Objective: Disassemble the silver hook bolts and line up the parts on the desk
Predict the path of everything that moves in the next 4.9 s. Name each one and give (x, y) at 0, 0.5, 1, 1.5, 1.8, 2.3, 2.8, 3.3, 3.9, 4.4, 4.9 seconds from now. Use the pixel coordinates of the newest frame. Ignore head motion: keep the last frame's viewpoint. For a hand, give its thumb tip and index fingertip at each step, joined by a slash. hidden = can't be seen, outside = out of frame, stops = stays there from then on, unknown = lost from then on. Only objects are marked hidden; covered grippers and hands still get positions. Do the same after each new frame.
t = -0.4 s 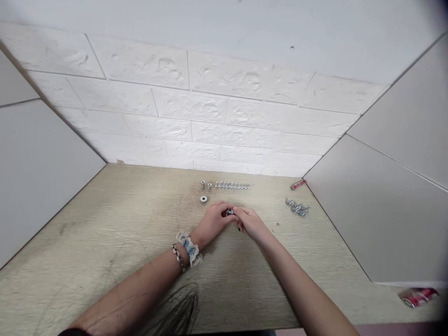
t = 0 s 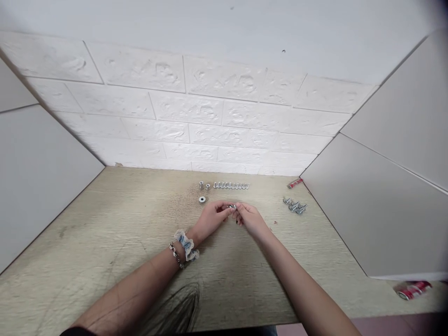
left hand: (235, 209)/(236, 208) (235, 208)/(235, 203) (235, 208)/(226, 205) (231, 203)/(226, 213) (233, 208)/(225, 218) (232, 210)/(226, 218) (230, 206)/(222, 216) (228, 205)/(220, 215) (232, 212)/(227, 220) stops
right hand: (235, 202)/(234, 214) (234, 204)/(231, 206) (231, 208)/(230, 206) (233, 206)/(235, 203) (239, 200)/(239, 223) (235, 203)/(235, 212) (239, 199)/(238, 212) (239, 202)/(239, 205) (239, 196)/(235, 211) (241, 198)/(238, 226) (233, 202)/(237, 217)

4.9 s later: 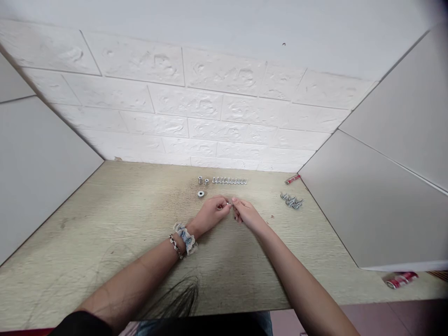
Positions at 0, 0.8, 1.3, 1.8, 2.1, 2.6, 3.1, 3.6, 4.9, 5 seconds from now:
silver hook bolt: (230, 204) (229, 199) (229, 202) (222, 196) (216, 196) (225, 212) (226, 209) (226, 207) (220, 198) (221, 198)
small silver nut: (233, 201) (232, 198) (232, 202) (226, 193) (227, 191) (211, 174) (206, 181) stops
silver washer: hidden hidden hidden (220, 199) (214, 198) (222, 211) (223, 209) (224, 208) (220, 197) (222, 197)
left hand: (230, 205)/(222, 213) (226, 198)/(222, 208) (228, 203)/(223, 211) (221, 192)/(219, 200) (216, 192)/(211, 200) (228, 204)/(218, 212) (228, 203)/(221, 210) (227, 201)/(220, 209) (221, 193)/(224, 195) (222, 194)/(224, 195)
right hand: (231, 196)/(234, 211) (234, 195)/(233, 207) (231, 196)/(233, 208) (225, 198)/(222, 193) (226, 194)/(222, 190) (212, 178)/(208, 174) (206, 183)/(204, 182) (206, 184)/(204, 181) (225, 196)/(220, 198) (224, 197)/(220, 198)

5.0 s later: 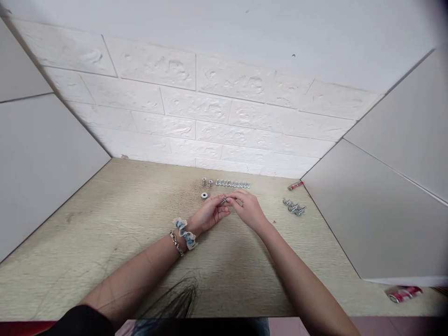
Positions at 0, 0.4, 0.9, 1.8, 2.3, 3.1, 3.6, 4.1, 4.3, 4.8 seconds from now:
silver hook bolt: (225, 201) hidden hidden hidden hidden hidden hidden hidden (237, 212) (229, 203)
silver washer: (225, 200) hidden hidden hidden (212, 192) (204, 193) stops
left hand: (226, 196)/(228, 198) (230, 200)/(232, 199) (235, 207)/(239, 201) (238, 209)/(237, 208) (238, 231)/(250, 233) (241, 233)/(249, 235) (242, 233)/(252, 233) (242, 229)/(253, 225) (239, 218)/(246, 207) (232, 206)/(226, 187)
right hand: (228, 199)/(223, 200) (230, 204)/(224, 202) (235, 204)/(233, 203) (234, 210)/(234, 203) (214, 196)/(210, 187) (205, 197)/(201, 188) (204, 198)/(200, 190) (204, 198)/(202, 189) (213, 188)/(216, 190) (232, 201)/(234, 206)

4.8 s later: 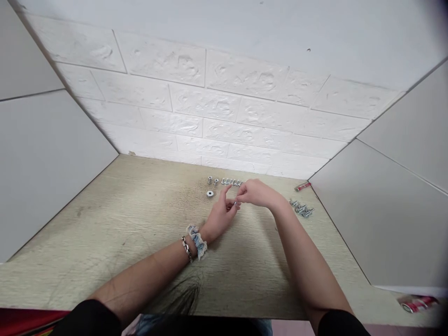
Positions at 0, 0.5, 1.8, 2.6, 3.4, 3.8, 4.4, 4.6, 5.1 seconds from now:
silver hook bolt: (237, 203) (235, 201) (259, 184) stops
silver hook bolt with nut: (293, 203) (293, 203) (293, 203) (293, 203) (296, 204) (259, 199) (241, 197) stops
left hand: (238, 205)/(232, 186) (239, 205)/(229, 182) (250, 228)/(239, 235) (249, 228)/(239, 235) (249, 226)/(240, 234) (241, 208)/(240, 196) (238, 200)/(237, 194) (239, 201)/(240, 195) (236, 199)/(236, 192)
right hand: (239, 201)/(240, 205) (240, 203)/(239, 207) (261, 184)/(258, 185) (301, 203)/(307, 202) (293, 202)/(297, 199) (257, 197)/(265, 201) (239, 192)/(239, 197) stops

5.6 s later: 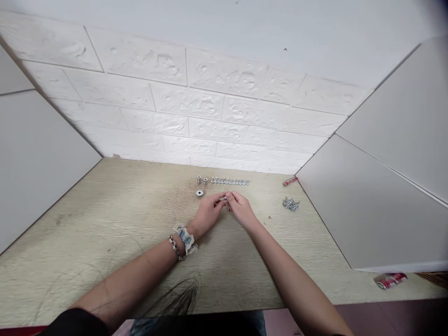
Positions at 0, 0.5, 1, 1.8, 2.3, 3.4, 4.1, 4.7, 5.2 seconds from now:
right hand: (226, 193)/(226, 203) (226, 196)/(224, 200) (226, 200)/(222, 197) (227, 194)/(224, 203) (225, 197)/(223, 199) (227, 192)/(224, 199) (225, 197)/(225, 198) (223, 205)/(220, 195) (224, 203)/(220, 200)

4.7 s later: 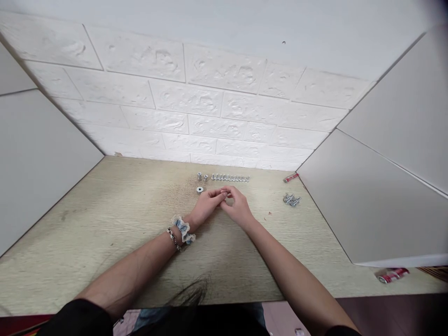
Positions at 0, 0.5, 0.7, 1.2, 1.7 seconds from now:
left hand: (229, 194)/(231, 195) (228, 194)/(226, 191) (227, 193)/(224, 188) (227, 198)/(226, 192) (226, 198)/(230, 192)
right hand: (223, 201)/(219, 191) (224, 198)/(220, 196) (227, 198)/(223, 192) (224, 190)/(224, 202) (224, 194)/(224, 198)

